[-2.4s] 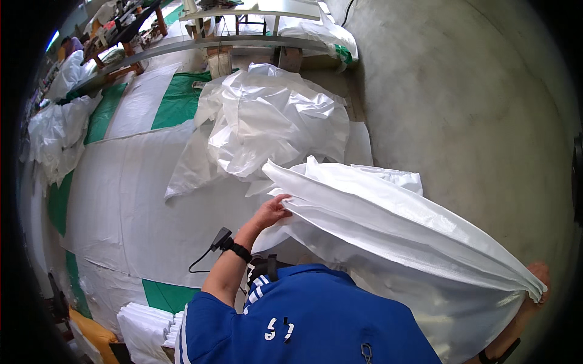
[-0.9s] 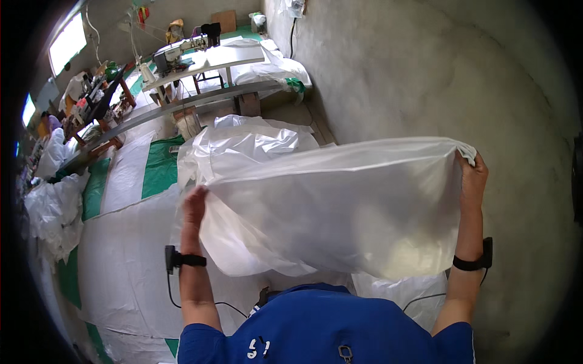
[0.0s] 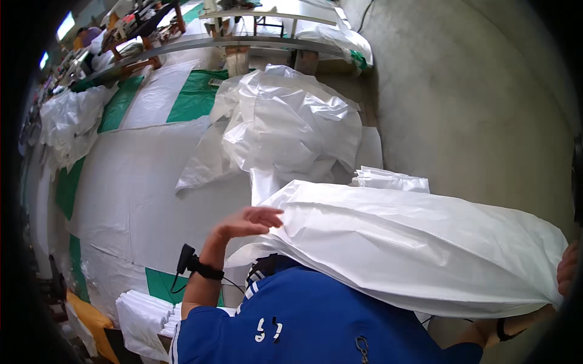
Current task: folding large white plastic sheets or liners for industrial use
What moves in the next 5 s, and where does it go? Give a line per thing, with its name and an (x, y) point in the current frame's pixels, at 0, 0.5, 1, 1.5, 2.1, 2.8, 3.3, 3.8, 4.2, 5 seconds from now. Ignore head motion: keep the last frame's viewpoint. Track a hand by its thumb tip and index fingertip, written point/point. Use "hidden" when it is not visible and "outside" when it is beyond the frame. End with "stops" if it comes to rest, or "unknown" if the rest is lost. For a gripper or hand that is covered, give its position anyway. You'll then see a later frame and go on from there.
large white plastic liner: (412, 224) (425, 254) (415, 238) (410, 217) (415, 210) (381, 200) (364, 201) (370, 214) (420, 256) (477, 305)
left hand: (268, 237)/(281, 206) (338, 228)/(344, 222) (275, 240)/(281, 235) (290, 257)/(289, 239) (299, 216)/(299, 212) (267, 219)/(261, 214) (248, 220)/(242, 217) (239, 166)/(236, 163) (272, 129)/(272, 126) (458, 98)/(456, 93)

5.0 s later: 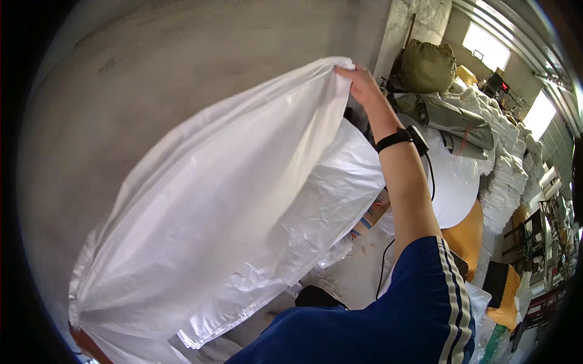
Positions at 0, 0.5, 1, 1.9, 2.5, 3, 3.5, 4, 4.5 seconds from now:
large white plastic liner: (205, 209) (294, 178) (281, 220) (242, 244) (244, 260) (246, 256) (218, 259) (227, 261) (227, 261)
left hand: (76, 326)/(75, 328) (208, 316)/(206, 302) (239, 315)/(231, 302) (166, 299)/(159, 305) (173, 332)/(169, 333) (154, 266)/(158, 274) (115, 274)/(111, 280) (245, 329)/(233, 326) (221, 324)/(233, 323)
right hand: (336, 68)/(336, 62) (399, 149)/(398, 143) (328, 149)/(327, 136) (318, 247)/(306, 238) (335, 265)/(323, 252) (336, 269)/(328, 255) (300, 259)/(295, 246) (236, 225)/(229, 212) (285, 255)/(269, 247)

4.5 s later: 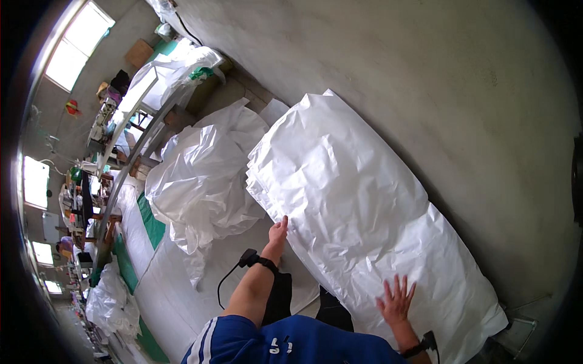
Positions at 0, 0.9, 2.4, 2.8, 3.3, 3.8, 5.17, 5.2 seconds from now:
large white plastic liner: (364, 223) (347, 217) (289, 133) (289, 133) hidden hidden hidden hidden
large white plastic liner: (200, 182) (200, 182) (188, 186) (126, 217) (139, 296) (145, 343) (153, 318) (151, 317)
left hand: (287, 216)/(291, 225) (282, 205)/(279, 201) (222, 305)/(224, 306) (193, 300)/(185, 299) (170, 354)/(168, 355) outside (223, 336)/(223, 334) (222, 340)/(222, 338)
right hand: (377, 299)/(387, 282) (371, 332)/(390, 313) (180, 190)/(182, 189) (104, 226)/(112, 226) (121, 342)/(126, 343) (173, 320)/(182, 316) (83, 303)/(86, 303) (82, 298)/(84, 298)

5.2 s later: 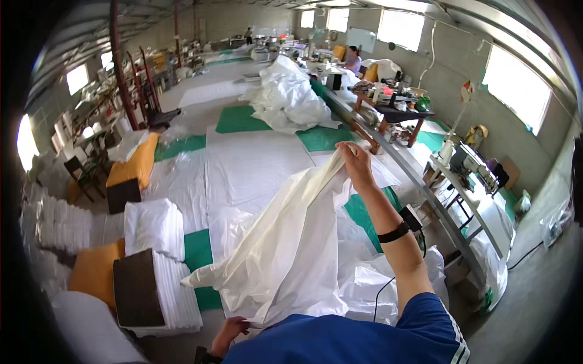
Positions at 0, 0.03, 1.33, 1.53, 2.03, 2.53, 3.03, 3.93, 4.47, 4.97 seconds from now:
large white plastic liner: (287, 250) (290, 246) (249, 211) (241, 244) (277, 276) (285, 284) (280, 284) (294, 222) (281, 267) (265, 271)
left hand: (244, 321)/(245, 317) (238, 316)/(239, 312) (71, 186)/(75, 190) (148, 199)/(146, 208) (276, 262)/(272, 259) (279, 305)/(281, 299) (253, 311)/(254, 304) (202, 296)/(197, 288) (224, 295)/(222, 287) (218, 241)/(218, 232)
right hand: (343, 144)/(340, 146) (350, 145)/(347, 146) (330, 104)/(333, 112) (272, 205)/(271, 199) (278, 258)/(276, 260) (278, 248)/(283, 239) (277, 232)/(276, 229) (357, 312)/(343, 287) (415, 353)/outside (309, 271)/(306, 240)

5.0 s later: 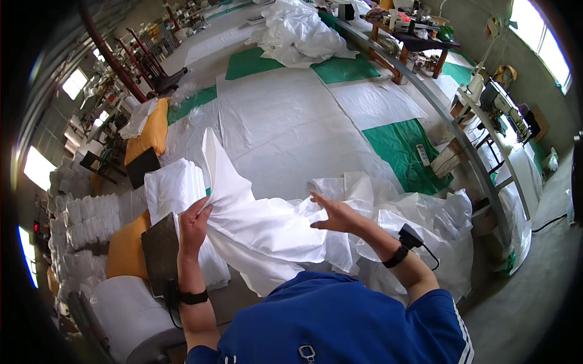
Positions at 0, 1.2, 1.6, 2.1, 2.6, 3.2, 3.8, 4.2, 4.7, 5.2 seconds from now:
large white plastic liner: (264, 232) (150, 280) (154, 272) (243, 231) (249, 255) (321, 233) (281, 232) (252, 219) (259, 228) (262, 239)
right hand: (314, 228)/(309, 192) (223, 177)/(238, 180) (252, 141)/(255, 145) (341, 131)/(341, 137) (315, 232)/(309, 225) (443, 156)/(444, 159) (259, 193)/(260, 191) (280, 109)/(279, 107) (327, 130)/(322, 117) (320, 173)/(316, 161)

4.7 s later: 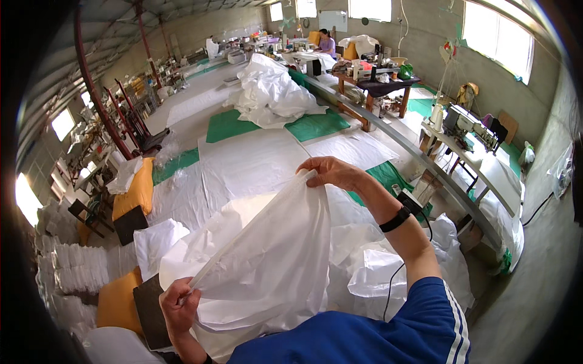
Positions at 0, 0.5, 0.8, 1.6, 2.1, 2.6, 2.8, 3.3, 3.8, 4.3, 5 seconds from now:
large white plastic liner: (260, 264) (261, 277) (261, 282) (258, 266) (260, 263) (250, 255) (237, 221) (268, 250) (251, 261) (268, 288) (293, 273)
left hand: (197, 292)/(192, 294) (195, 297)/(194, 298) (202, 301)/(200, 301) (208, 298)/(205, 301) (191, 294)/(190, 298) (166, 245)/(164, 242) (69, 266)/(71, 260) (83, 296)/(93, 303) (58, 256)/(67, 256) (125, 308)/(128, 304) (236, 317)/(218, 298)
right hand: (307, 181)/(301, 171) (305, 217)/(301, 208) (305, 224)/(293, 216) (289, 203)/(283, 193) (291, 198)/(287, 198) (304, 169)/(302, 165) (361, 122)/(361, 120) (382, 163)/(381, 159) (364, 245)/(354, 240) (364, 218)/(355, 217) (393, 198)/(376, 201)

